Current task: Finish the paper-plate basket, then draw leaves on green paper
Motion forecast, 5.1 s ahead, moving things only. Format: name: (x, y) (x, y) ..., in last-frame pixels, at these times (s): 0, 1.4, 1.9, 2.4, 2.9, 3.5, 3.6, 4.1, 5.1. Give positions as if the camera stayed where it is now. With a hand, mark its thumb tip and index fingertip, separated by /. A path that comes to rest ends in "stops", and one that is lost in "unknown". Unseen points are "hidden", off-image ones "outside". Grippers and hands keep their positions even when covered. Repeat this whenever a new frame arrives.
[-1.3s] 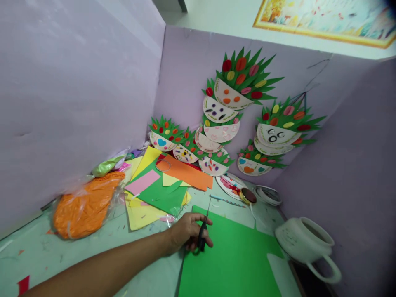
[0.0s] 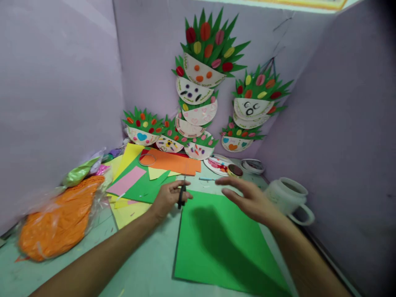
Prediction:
black-handled scissors: (183, 193) hidden (163, 184) (165, 185) (171, 196) (173, 214) (173, 216) (179, 219) (179, 221)
large green paper sheet: (223, 239) (218, 225) (204, 207) (204, 199) (215, 203) (238, 186) (242, 186) (236, 186) hidden
right hand: (226, 191)/(222, 183) (224, 188)/(219, 182) (258, 215)/(262, 213) (229, 222)/(224, 222) (225, 209)/(224, 204) (246, 204)/(245, 201) (249, 204)/(247, 202) (243, 206)/(240, 203) unknown

